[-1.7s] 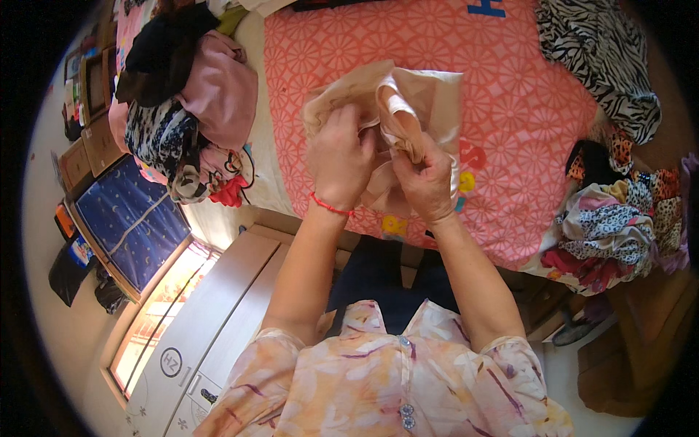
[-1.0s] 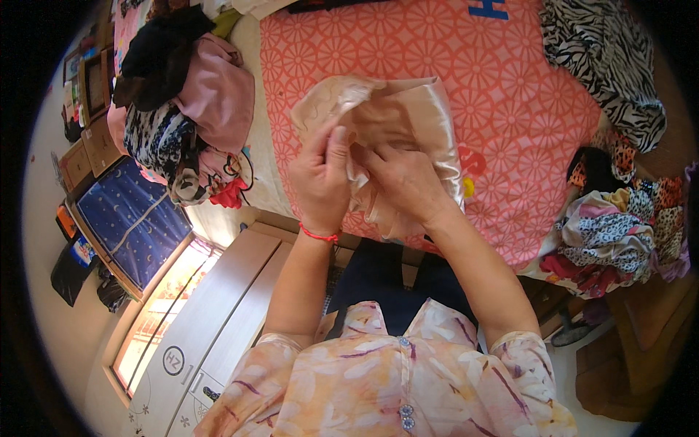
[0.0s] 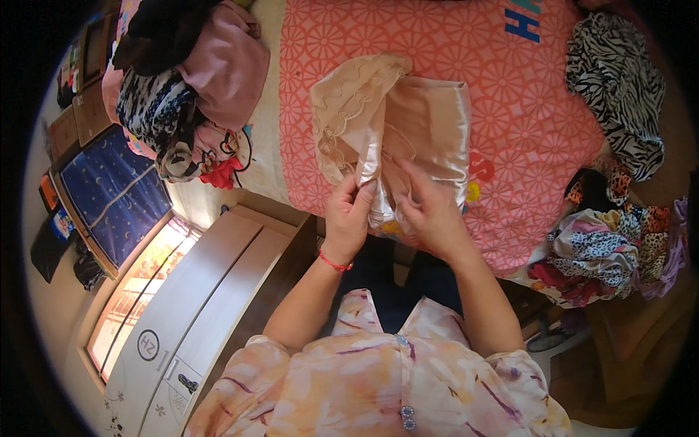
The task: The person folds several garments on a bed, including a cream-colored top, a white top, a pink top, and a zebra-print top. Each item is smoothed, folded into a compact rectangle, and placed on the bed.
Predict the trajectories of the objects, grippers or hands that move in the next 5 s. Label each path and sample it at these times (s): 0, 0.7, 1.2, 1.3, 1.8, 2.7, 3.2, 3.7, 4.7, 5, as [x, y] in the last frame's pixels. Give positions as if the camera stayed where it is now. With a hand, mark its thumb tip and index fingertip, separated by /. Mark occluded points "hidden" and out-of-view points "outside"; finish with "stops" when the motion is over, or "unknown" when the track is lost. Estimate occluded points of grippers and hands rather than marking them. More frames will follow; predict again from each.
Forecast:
peach satin lace top: [390, 133] [387, 135] [390, 136] [392, 136] [390, 136] [401, 142] [408, 144] [419, 148] [419, 135] [419, 136]
left hand: [371, 182]/[378, 180] [380, 201]/[376, 192] [376, 77]/[376, 61] [382, 73]/[384, 66] [386, 72]/[391, 72] [442, 106]/[432, 100] [443, 89]/[438, 86] [453, 83]/[448, 72] [347, 130]/[343, 121] [370, 196]/[372, 195]
right hand: [399, 200]/[403, 160] [384, 198]/[375, 182] [451, 102]/[451, 77] [441, 98]/[441, 79] [424, 113]/[425, 109] [471, 181]/[472, 171] [431, 212]/[430, 207] [412, 216]/[409, 204] [461, 193]/[453, 174] [474, 191]/[457, 170]

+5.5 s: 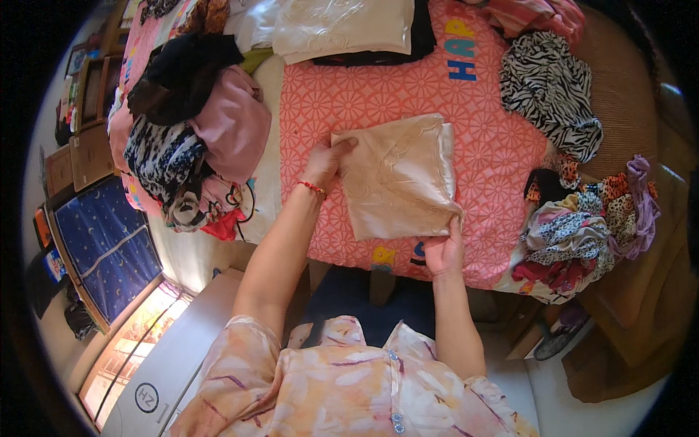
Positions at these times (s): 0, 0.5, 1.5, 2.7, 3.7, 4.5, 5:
peach satin lace top: [399, 178] [399, 180] outside outside stops
zebra-print top: [550, 93] [550, 93] [550, 93] [374, 256] [527, 372] [475, 229] [407, 208]
left hand: [352, 140]/[353, 137] [369, 139]/[371, 137] outside/[276, 1] [374, 211]/[399, 221] outside unknown
right hand: [459, 216]/[448, 207] [423, 240]/[419, 231] outside [377, 299]/[377, 284] [536, 353]/[605, 291] [646, 371]/[656, 356] unknown

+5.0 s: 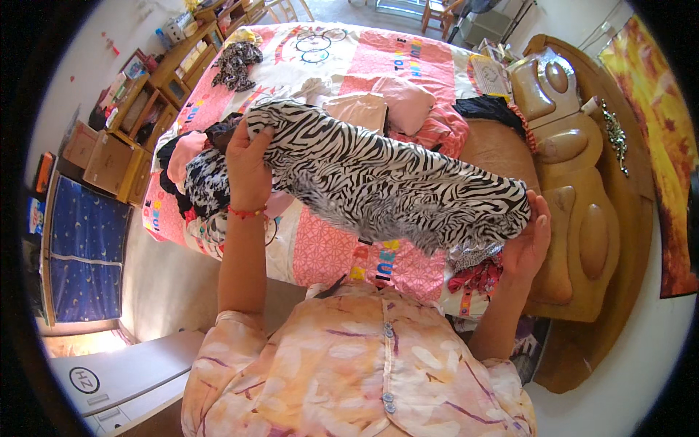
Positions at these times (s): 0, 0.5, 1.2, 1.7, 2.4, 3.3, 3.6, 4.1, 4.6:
zebra-print top: [382, 184] [347, 178] [427, 248] [455, 241] [530, 254] [333, 215] [354, 229] [368, 222] [383, 153]
left hand: [270, 128]/[272, 112] [223, 137]/[225, 119] [414, 247]/[421, 228] [414, 223]/[423, 210] [449, 253]/[458, 243] [291, 250]/[291, 252] [288, 260]/[289, 261] [281, 253]/[282, 252] [284, 169]/[294, 170]
right hand: [540, 216]/[535, 198] [496, 213]/[499, 197] [454, 213]/[448, 207] [518, 221]/[520, 214] [606, 225]/[605, 219] [329, 167]/[326, 163] [433, 229]/[441, 225] [412, 290]/[410, 291] [479, 206]/[475, 209]

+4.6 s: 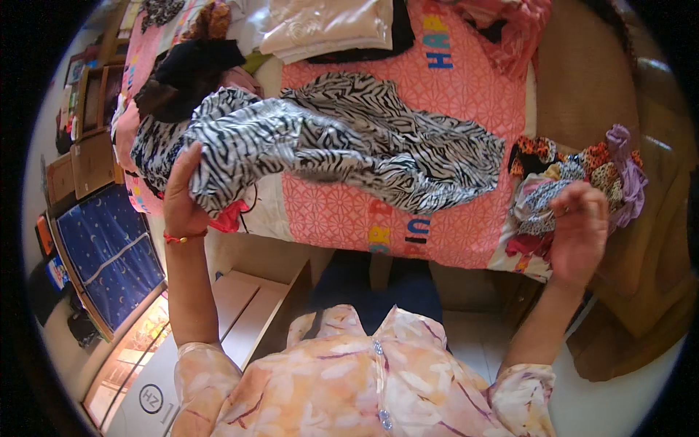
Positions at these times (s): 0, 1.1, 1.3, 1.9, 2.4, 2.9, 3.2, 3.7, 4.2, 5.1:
zebra-print top: [344, 144] [339, 222] [327, 200] [346, 236] [373, 156] [369, 93] [340, 224] [364, 205] [378, 200] [391, 154]
left hand: [195, 149]/[215, 139] [208, 233]/[222, 218] [184, 179]/[204, 162] [214, 265]/[224, 250] [147, 126]/[169, 104] [125, 129]/[146, 99] [245, 271]/[252, 252] [288, 249]/[289, 245] [305, 131]/[302, 116] [289, 155]/[295, 138]
right hand: [591, 206]/[583, 205] [593, 249]/[582, 237] [631, 173]/[616, 153] [580, 283]/[563, 286] [631, 135]/[625, 117] [680, 131]/[664, 109] [531, 263]/[528, 273] [487, 244]/[495, 244] [485, 153]/[485, 144] [537, 119]/[534, 110]

